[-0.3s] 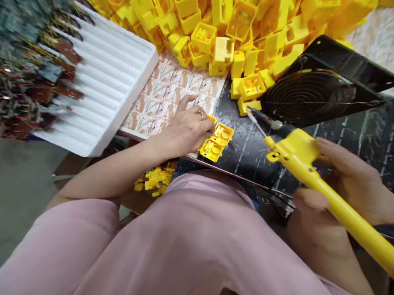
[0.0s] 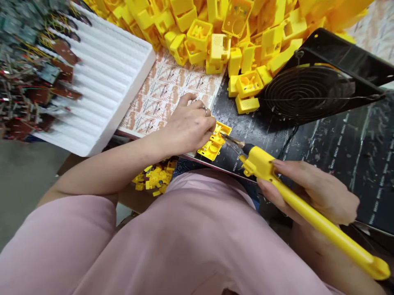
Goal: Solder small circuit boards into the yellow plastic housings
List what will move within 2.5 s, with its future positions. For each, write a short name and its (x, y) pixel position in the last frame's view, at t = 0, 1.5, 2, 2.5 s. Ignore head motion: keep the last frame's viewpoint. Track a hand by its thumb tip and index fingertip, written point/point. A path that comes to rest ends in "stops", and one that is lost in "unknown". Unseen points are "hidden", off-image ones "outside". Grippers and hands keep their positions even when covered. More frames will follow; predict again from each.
yellow soldering gun: (271, 176) (281, 179) (281, 171) (282, 167)
right hand: (257, 176)/(267, 166) (264, 176)/(265, 182) (268, 173)/(270, 156) (261, 165)/(283, 144)

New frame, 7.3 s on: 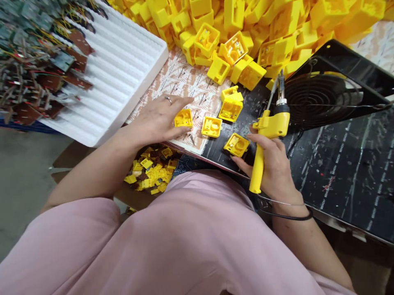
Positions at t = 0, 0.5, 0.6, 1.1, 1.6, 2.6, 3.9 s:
yellow soldering gun: (266, 134) (261, 126) (260, 125) (274, 134) (279, 131) (275, 129) (213, 124)
yellow plastic housing: (183, 120) (192, 123) (196, 128) (198, 128) (201, 128) (203, 141) (203, 141)
yellow plastic housing: (236, 146) (240, 142) (240, 141) (250, 143) stops
left hand: (191, 127)/(194, 101) (197, 134)/(202, 105) (200, 132)/(212, 113) (215, 139)/(224, 119) (206, 129)/(214, 103) unknown
right hand: (235, 154)/(243, 136) (234, 149)/(241, 130) (233, 149)/(240, 129) (242, 150)/(255, 129) (241, 149)/(260, 128) (242, 145)/(258, 125) (200, 149)/(197, 132)

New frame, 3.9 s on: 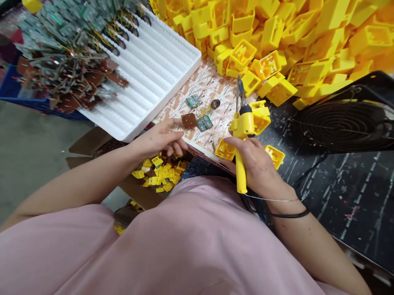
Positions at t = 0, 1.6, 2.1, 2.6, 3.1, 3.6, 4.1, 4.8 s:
yellow soldering gun: (241, 135) (272, 152) (332, 195) (275, 198) (266, 194) (278, 198) (290, 188) (293, 185)
small wired circuit boards: (196, 120) (193, 102) stops
left hand: (186, 134)/(187, 125) (214, 138)/(211, 139) (212, 144)/(212, 147) (213, 148)/(210, 151) (214, 149)/(209, 150) (214, 148)/(209, 151) (212, 151)/(211, 151) (216, 139)/(213, 144)
right hand: (222, 157)/(223, 141) (238, 163)/(248, 152) (372, 212)/(340, 169) (260, 194)/(270, 195) (251, 193)/(262, 201) (268, 202)/(272, 205) (271, 187)/(297, 173) (274, 187)/(303, 173)

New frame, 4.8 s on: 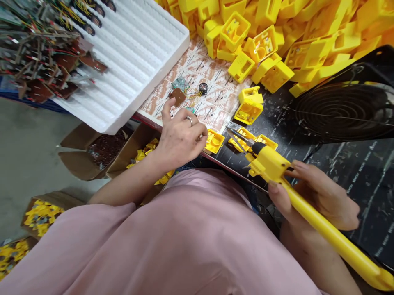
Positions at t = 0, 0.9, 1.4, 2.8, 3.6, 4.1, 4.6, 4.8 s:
yellow soldering gun: (280, 176) (254, 179) hidden (308, 156) (263, 156) (269, 150) (275, 143) (255, 125)
left hand: (204, 130)/(202, 136) (208, 129)/(203, 134) (206, 129)/(201, 135) (201, 114)/(200, 116) (205, 113)/(204, 116) (206, 113)/(205, 118) (204, 112)/(205, 112) (204, 113)/(205, 115)
right hand: (262, 178)/(290, 164) (245, 174)/(254, 182) unknown

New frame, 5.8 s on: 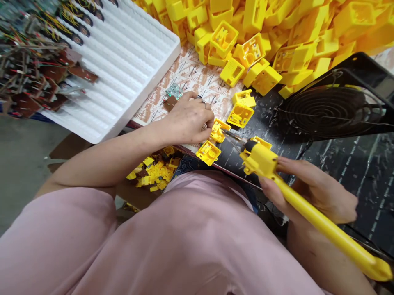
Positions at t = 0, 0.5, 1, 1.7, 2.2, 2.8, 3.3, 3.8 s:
yellow soldering gun: (274, 174) (256, 169) (307, 127) (248, 102) (237, 87) (247, 109) (266, 121) hidden
yellow plastic housing: (240, 116) (240, 116) (240, 116) (229, 116) (223, 108) (225, 125) stops
small wired circuit boards: (173, 96) (173, 96) (173, 96) (174, 97) (174, 102) (179, 112) (195, 117) (192, 112)
left hand: (208, 127)/(206, 130) (209, 127)/(206, 130) (207, 127)/(204, 129) (164, 89)/(170, 87) (180, 94)/(174, 93) (179, 111)/(183, 111) (195, 121)/(194, 122) (206, 113)/(206, 114)
right hand: (256, 176)/(276, 160) (245, 173)/(251, 177) (262, 148)/(273, 122) (235, 121)/(231, 110) (219, 118)/(216, 102) (227, 134)/(225, 116) (241, 138)/(242, 130) unknown

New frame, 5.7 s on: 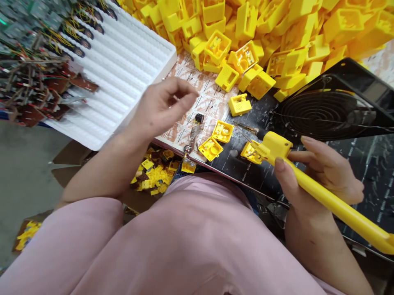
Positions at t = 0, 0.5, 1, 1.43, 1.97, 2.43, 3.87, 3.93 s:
yellow soldering gun: (285, 161) (289, 167) (280, 169) (265, 170) (269, 171) hidden (240, 104) (246, 106)
yellow plastic housing: (251, 152) (251, 152) (251, 152) (251, 152) (251, 152) (251, 152) (215, 121) (215, 121)
small wired circuit boards: (196, 129) (186, 120) (177, 111) (178, 112) (178, 112) (179, 112) (182, 128) (181, 128)
left hand: (199, 100)/(199, 102) (207, 124)/(208, 128) (212, 128)/(210, 132) (214, 127)/(209, 131) (216, 127)/(210, 132) (216, 128)/(208, 133) (187, 116)/(191, 118) (187, 117)/(191, 118)
right hand: (267, 167)/(292, 142) (276, 164)/(302, 149) (265, 168)/(286, 153) (248, 169)/(261, 173) (260, 174)/(269, 173) unknown

